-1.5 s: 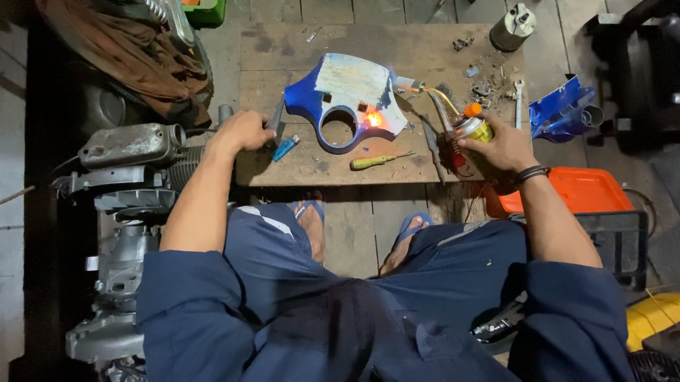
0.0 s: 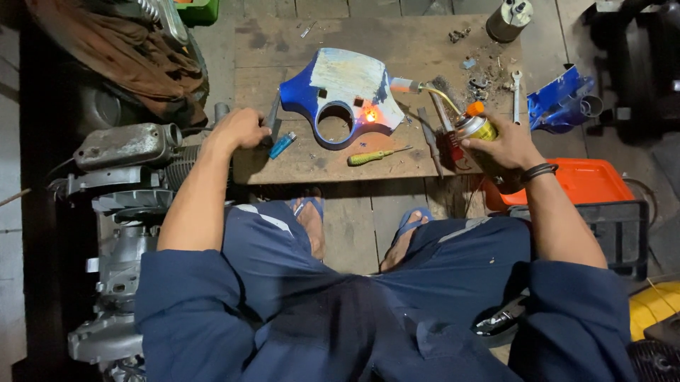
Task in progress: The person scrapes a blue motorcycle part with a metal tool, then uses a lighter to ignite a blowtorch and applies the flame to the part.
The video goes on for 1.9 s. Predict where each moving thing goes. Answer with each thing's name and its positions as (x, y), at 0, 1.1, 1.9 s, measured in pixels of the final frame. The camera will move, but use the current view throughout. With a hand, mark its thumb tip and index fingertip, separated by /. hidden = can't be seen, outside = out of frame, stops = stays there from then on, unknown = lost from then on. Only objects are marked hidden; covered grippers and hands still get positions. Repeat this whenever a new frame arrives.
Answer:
yellow gas canister blowtorch: (476, 127) (487, 141) (523, 118)
left hand: (272, 130)/(263, 128) (489, 130)/(491, 130) (501, 99)/(519, 81)
right hand: (462, 144)/(475, 118) (469, 157)/(481, 132) (500, 123)/(531, 103)

